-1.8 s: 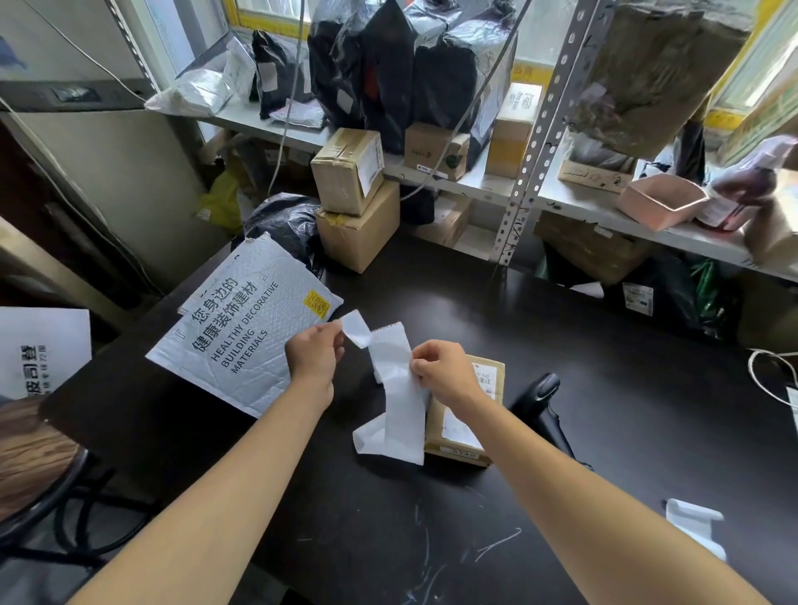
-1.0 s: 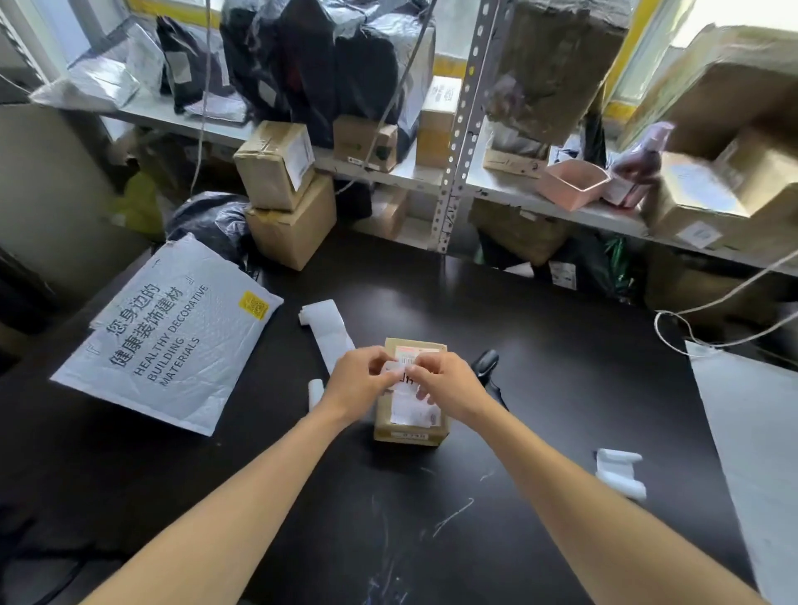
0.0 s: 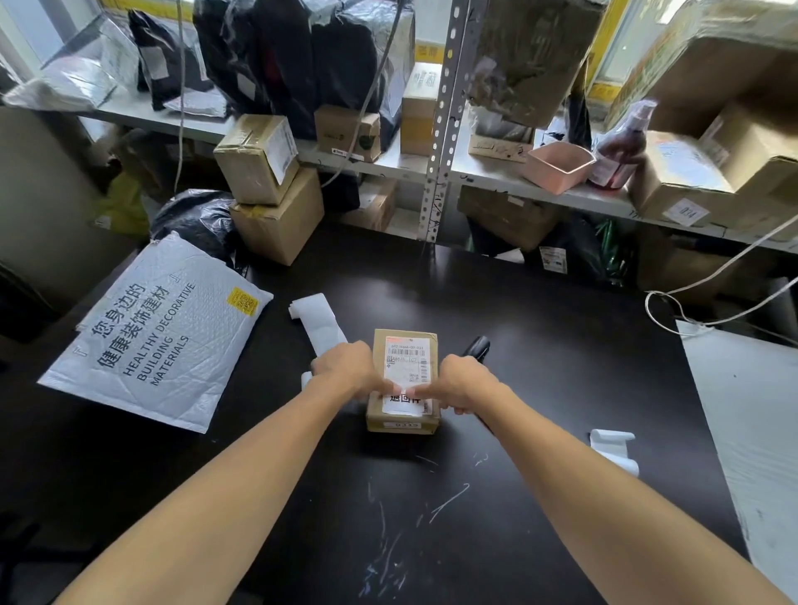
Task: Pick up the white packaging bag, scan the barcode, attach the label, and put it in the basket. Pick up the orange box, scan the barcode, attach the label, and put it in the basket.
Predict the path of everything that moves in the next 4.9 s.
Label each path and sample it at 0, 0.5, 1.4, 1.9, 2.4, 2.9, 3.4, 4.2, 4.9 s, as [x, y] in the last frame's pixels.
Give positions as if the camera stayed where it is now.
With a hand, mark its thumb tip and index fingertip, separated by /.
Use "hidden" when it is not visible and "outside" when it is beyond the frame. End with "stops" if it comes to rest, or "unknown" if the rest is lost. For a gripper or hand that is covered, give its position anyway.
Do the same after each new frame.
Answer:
small brown cardboard box: [404, 382] [403, 381] [452, 427] outside outside outside outside outside hidden
small white return label: [404, 400] [402, 403] [429, 467] outside outside outside outside outside hidden
left hand: [398, 388]/[365, 373] [403, 391]/[388, 381] [416, 494]/[440, 382] outside outside outside outside outside outside
right hand: [411, 391]/[441, 389] [407, 393]/[425, 395] [420, 492]/[501, 412] outside outside outside outside outside outside

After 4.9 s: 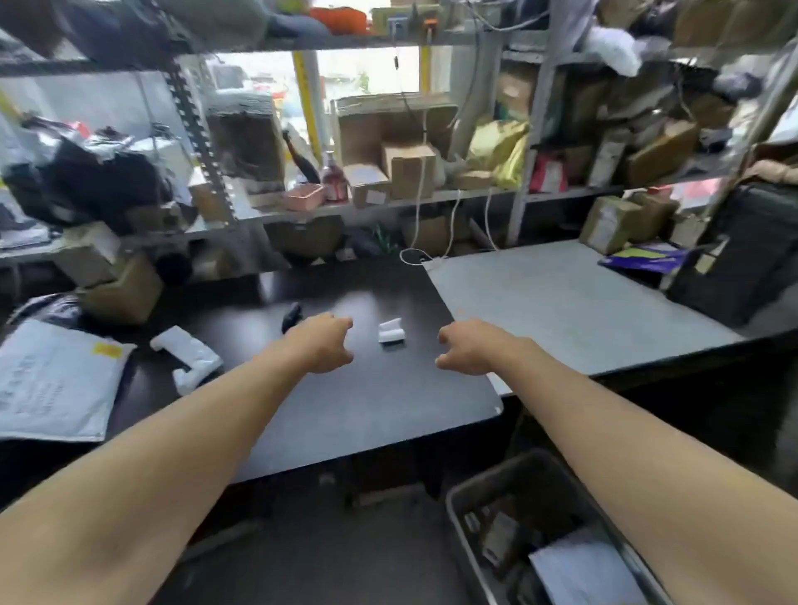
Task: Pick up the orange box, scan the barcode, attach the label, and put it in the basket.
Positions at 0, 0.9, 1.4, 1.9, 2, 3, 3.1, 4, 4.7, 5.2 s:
white packaging bag: [56, 380] [56, 380] [46, 385] [78, 382] [73, 356] [81, 305] [72, 305] [61, 268] [194, 320] [194, 336]
left hand: [349, 351]/[346, 333] outside outside [10, 370]/[9, 345] outside/[10, 327] outside/[1, 278] outside [2, 266]/[20, 259] [173, 320]/[180, 311] [192, 330]/[194, 326]
right hand: [438, 358]/[443, 344] [71, 376]/[81, 369] [43, 352]/[54, 339] outside/[46, 311] outside/[39, 300] [75, 254]/[87, 258] [67, 251]/[83, 260] [59, 271]/[76, 262] [253, 318]/[262, 318] [285, 324]/[297, 317]

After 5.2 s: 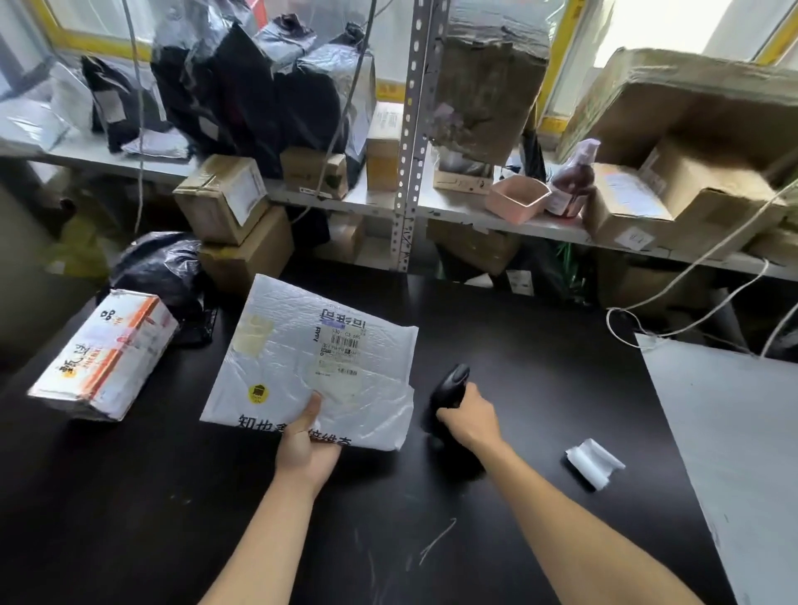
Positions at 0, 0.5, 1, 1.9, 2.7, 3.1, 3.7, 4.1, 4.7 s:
white packaging bag: [314, 364] [366, 367] [363, 372] [307, 408] [343, 411] [376, 401] [365, 388] [328, 395] [283, 396]
long white label backing strip: [291, 412] [291, 412] [291, 412] [291, 412] [291, 412] [291, 412] [288, 355] [247, 280] [265, 370]
black barcode scanner: [451, 399] [444, 401] [450, 420] [460, 408] stops
left hand: [324, 395]/[324, 376] [388, 391]/[392, 379] [385, 400]/[394, 381] [333, 442]/[331, 408] [354, 455]/[356, 422] [299, 432]/[281, 397] [279, 337]/[285, 333] [219, 298]/[204, 284] [243, 365]/[261, 347]
right hand: [443, 412]/[459, 399] [432, 393]/[422, 394] [428, 411]/[438, 413] [448, 429]/[458, 409] [395, 425]/[396, 408] [423, 414]/[416, 403] [407, 398]/[410, 388] [374, 399]/[391, 392] [274, 378]/[299, 395]

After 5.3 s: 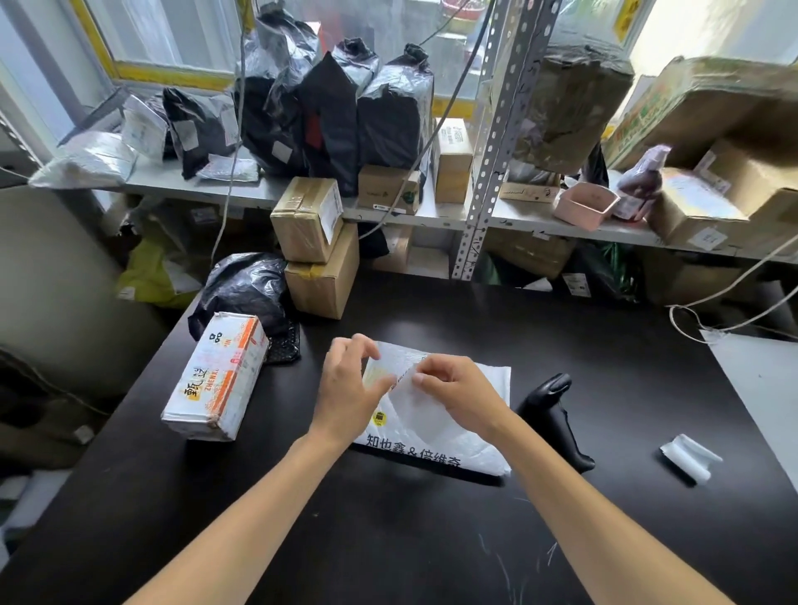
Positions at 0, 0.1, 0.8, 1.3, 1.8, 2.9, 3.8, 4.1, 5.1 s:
white packaging bag: [428, 412] [428, 412] [428, 412] [428, 412] [428, 412] [440, 401] [589, 525] outside outside
long white label backing strip: [409, 397] [408, 396] [328, 391] [308, 389] [308, 389] [308, 389] [308, 389] hidden hidden
small white return label: hidden hidden [296, 366] [352, 375] [431, 415] [433, 423] [552, 504] outside outside
left hand: [398, 377]/[381, 358] [403, 375]/[394, 375] [279, 359]/[289, 357] [358, 387]/[354, 382] [416, 404]/[421, 405] [407, 429]/[361, 373] [502, 469]/[519, 443] outside outside
right hand: [414, 377]/[414, 386] [409, 378]/[406, 386] [344, 398]/[332, 410] [364, 375]/[358, 386] [441, 412]/[446, 395] [453, 426]/[504, 399] [611, 534]/[653, 534] outside outside

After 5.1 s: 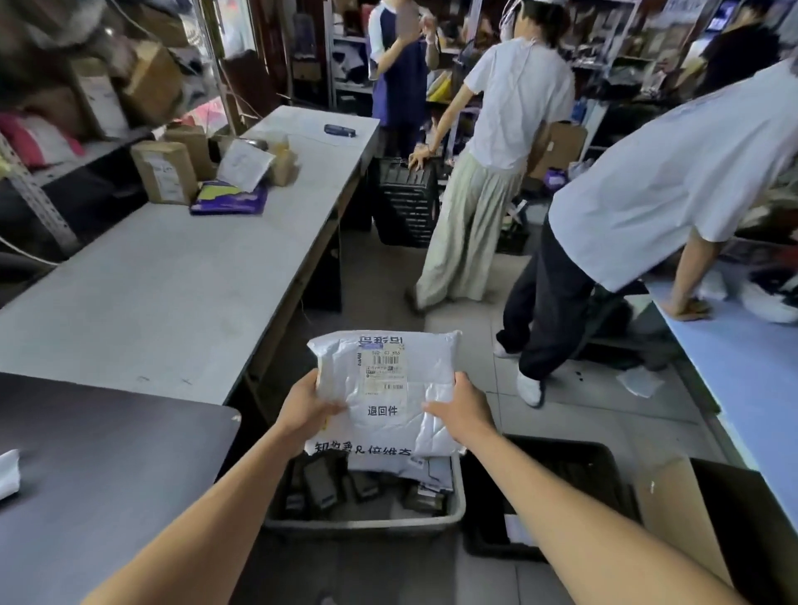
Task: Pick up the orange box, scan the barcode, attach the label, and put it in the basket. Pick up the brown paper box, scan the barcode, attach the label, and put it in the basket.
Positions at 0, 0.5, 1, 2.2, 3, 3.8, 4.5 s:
white packaging bag: [384, 393] [391, 387] [402, 432] [362, 430] [382, 435] [405, 449] hidden
small white return label: [383, 410] [390, 404] [403, 444] [361, 444] [387, 446] hidden hidden
left hand: [347, 412]/[341, 390] [363, 400]/[357, 388] [382, 425]/[374, 426] [338, 428]/[330, 426] [360, 439]/[351, 423] [277, 413]/[251, 372] unknown
right hand: [423, 403]/[445, 390] [421, 400]/[434, 391] [419, 438]/[436, 432] [386, 433]/[394, 428] [410, 446]/[410, 428] [312, 391]/[300, 363] outside

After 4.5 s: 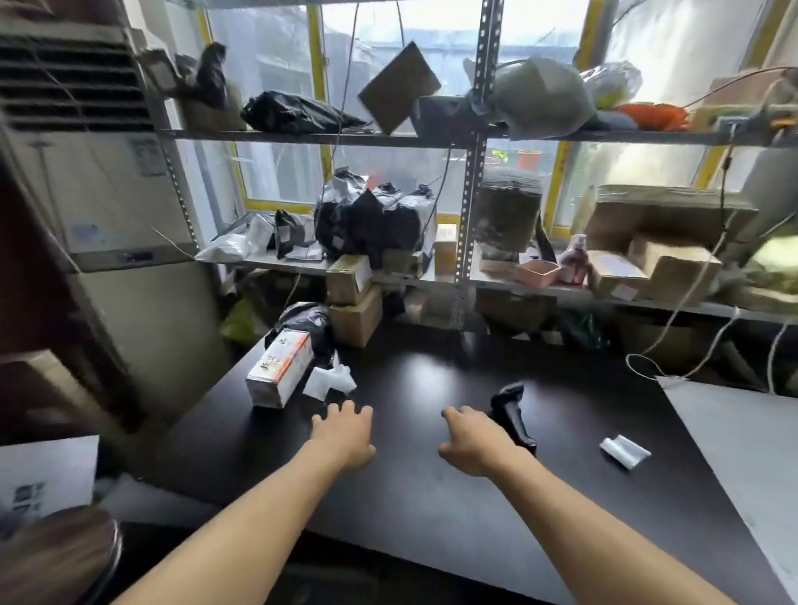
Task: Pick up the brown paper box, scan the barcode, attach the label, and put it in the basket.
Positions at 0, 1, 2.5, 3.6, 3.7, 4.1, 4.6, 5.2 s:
black barcode scanner: [512, 415] [512, 415] [512, 415] [507, 404] [507, 403] [513, 376] [510, 368] [509, 363]
orange and white box: [281, 368] [281, 331] [319, 313] [476, 345] [473, 348] [457, 349] stops
left hand: [372, 442]/[364, 410] [293, 367]/[277, 334] [329, 321]/[336, 320] [475, 369]/[456, 339] [473, 373]/[451, 340] [458, 373]/[429, 336] [459, 372]/[430, 333] [459, 368]/[432, 330]
right hand: [445, 443]/[448, 422] [335, 350]/[338, 347] [343, 313]/[347, 319] [494, 412]/[511, 408] [500, 405]/[512, 402] [498, 371]/[499, 368] [499, 366]/[499, 361] [499, 362]/[497, 355]

